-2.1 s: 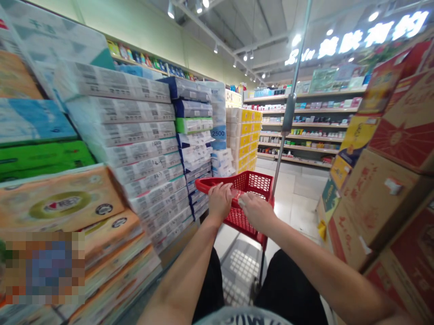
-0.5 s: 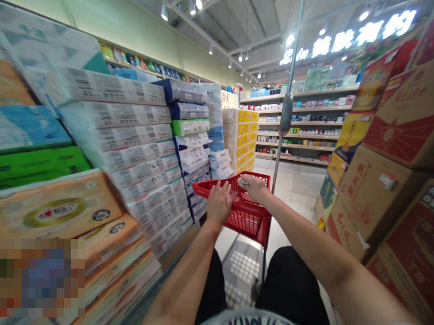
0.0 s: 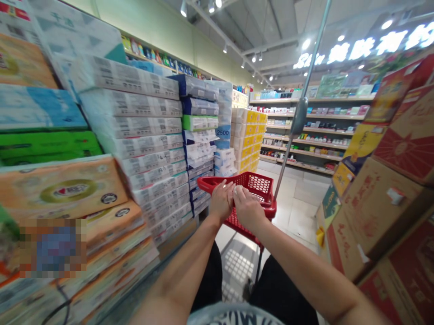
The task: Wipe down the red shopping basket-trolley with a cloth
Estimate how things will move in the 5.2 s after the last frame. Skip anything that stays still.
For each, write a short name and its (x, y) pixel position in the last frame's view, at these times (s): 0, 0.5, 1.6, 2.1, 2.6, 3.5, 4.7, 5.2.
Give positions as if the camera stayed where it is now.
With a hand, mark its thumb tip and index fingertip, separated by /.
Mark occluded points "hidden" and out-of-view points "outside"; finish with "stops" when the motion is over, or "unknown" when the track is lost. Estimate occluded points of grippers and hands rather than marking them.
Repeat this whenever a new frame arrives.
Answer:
red shopping basket-trolley: (244, 200) (244, 200) (245, 199) (244, 206) (246, 205) (248, 200) (252, 200) (253, 202)
off-white cloth: (239, 191) (240, 197) (244, 200) (245, 205) (250, 202) (261, 209) (249, 208) (243, 206)
left hand: (231, 192)/(236, 185) (232, 191)/(237, 186) (232, 191)/(236, 186) (233, 193)/(238, 188) (233, 193)/(237, 188) (240, 192)/(242, 184) (242, 200)/(245, 198) (238, 200)/(240, 204)
right hand: (238, 200)/(233, 189) (242, 211)/(236, 198) (245, 206)/(243, 196) (247, 209)/(246, 197) (242, 207)/(249, 205) (260, 212)/(258, 199) (253, 213)/(247, 202) (250, 216)/(244, 205)

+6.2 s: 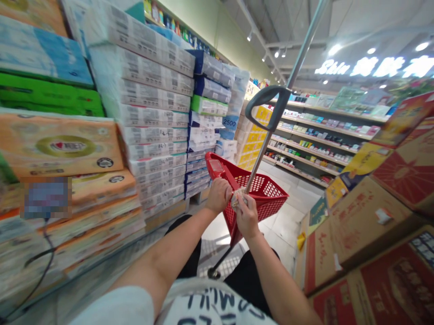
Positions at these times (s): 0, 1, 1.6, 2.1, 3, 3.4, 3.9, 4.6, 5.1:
off-white cloth: (238, 198) (236, 196) (247, 186) (246, 185) (250, 176) (255, 167) (256, 158) (257, 151) (254, 157)
left hand: (230, 188)/(232, 193) (229, 194)/(233, 181) (229, 194)/(233, 185) (229, 195)/(234, 187) (228, 196)/(233, 188) stops
right hand: (238, 203)/(236, 192) (237, 202)/(235, 191) (248, 192)/(246, 182) (248, 190)/(243, 183) (252, 181)/(249, 170) (256, 176)/(254, 163) (255, 168)/(254, 155) (256, 160)/(254, 147) (253, 166)/(249, 154)

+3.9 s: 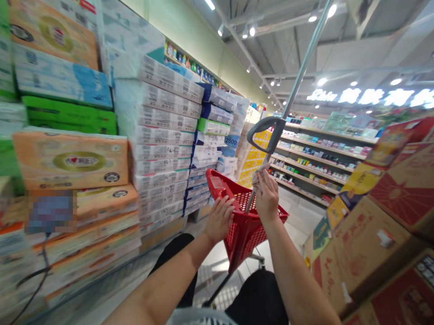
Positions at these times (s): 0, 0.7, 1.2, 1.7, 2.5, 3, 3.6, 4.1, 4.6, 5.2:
off-white cloth: (258, 177) (259, 170) (257, 176) (249, 193) (244, 200) (239, 211) (239, 215) (243, 224) (240, 217) (226, 215)
left hand: (231, 213)/(235, 208) (232, 214)/(235, 209) (231, 213)/(236, 208) (232, 213)/(236, 209) (232, 212)/(236, 207) (233, 213)/(236, 207) (233, 214)/(236, 208) (232, 212)/(236, 207) (230, 209)/(234, 207) (216, 205)/(220, 209)
right hand: (257, 186)/(257, 174) (259, 178)/(257, 167) (256, 184)/(253, 173) (251, 198)/(246, 188) (246, 204)/(240, 197) (241, 215)/(238, 204) (243, 221)/(237, 209) (245, 225)/(241, 217) (241, 219)/(238, 211) (227, 220)/(221, 208)

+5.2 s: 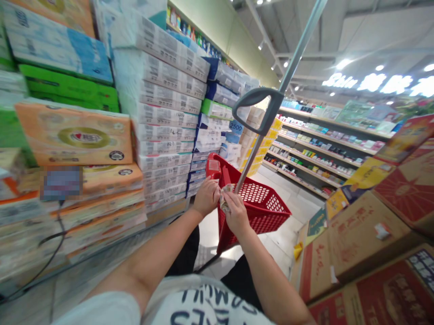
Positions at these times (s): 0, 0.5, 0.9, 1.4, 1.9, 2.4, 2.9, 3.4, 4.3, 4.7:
off-white cloth: (226, 199) (220, 194) (222, 198) (223, 197) (228, 194) (231, 195) (241, 174) (253, 174) (241, 192) (237, 204)
right hand: (227, 204)/(221, 192) (224, 200)/(215, 194) (224, 201)/(216, 196) (226, 201)/(218, 194) (229, 199)/(222, 194) (233, 198)/(225, 191) (242, 183)/(235, 175) (252, 177)/(247, 171) (247, 190)/(240, 184) (241, 199)/(235, 196)

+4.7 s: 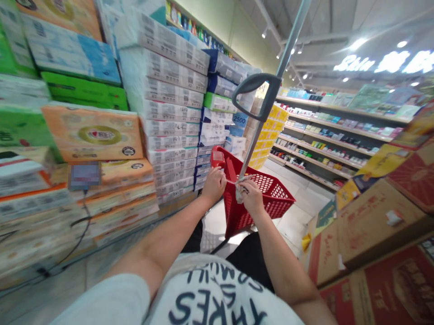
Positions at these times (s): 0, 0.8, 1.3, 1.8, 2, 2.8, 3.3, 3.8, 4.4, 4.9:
red shopping basket-trolley: (249, 190) (250, 191) (252, 193) (251, 190) (251, 192) (252, 193) (252, 192) (253, 192) (261, 195) (261, 197)
off-white cloth: (240, 191) (237, 193) (229, 192) (215, 200) (215, 200) (216, 204) (229, 190) (234, 192) (234, 189) (236, 188)
left hand: (224, 177)/(227, 179) (221, 176)/(225, 178) (214, 174)/(218, 173) (220, 175)/(223, 177) (221, 175)/(223, 177) (222, 175)/(223, 179) (222, 175)/(224, 179) (223, 175)/(224, 180) (226, 172)/(226, 176) (228, 171)/(230, 172)
right hand: (244, 187)/(237, 185) (241, 191)/(237, 184) (232, 202)/(225, 193) (218, 209)/(216, 207) (218, 209)/(216, 206) (218, 217)/(216, 217) (229, 195)/(222, 193) (236, 185)/(233, 184) (236, 185)/(234, 179) (238, 184)/(238, 177)

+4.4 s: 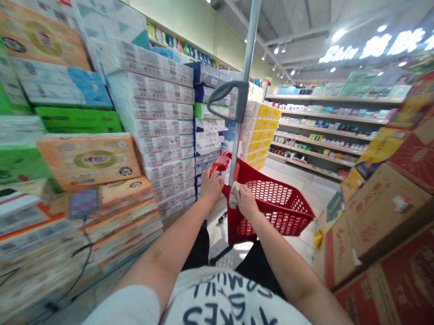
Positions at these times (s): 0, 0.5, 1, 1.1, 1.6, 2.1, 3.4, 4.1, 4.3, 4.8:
off-white cloth: (234, 195) (236, 194) (236, 197) (237, 197) (239, 198) (239, 208) (225, 214) (236, 200) (235, 192) (234, 198)
right hand: (235, 191)/(232, 185) (237, 190)/(237, 182) (237, 189)/(237, 185) (237, 189)/(237, 187) (242, 197)/(239, 185) (243, 217)/(234, 209) (230, 227)/(225, 225) (241, 194)/(237, 185) (240, 190)/(236, 183) (238, 190)/(238, 183)

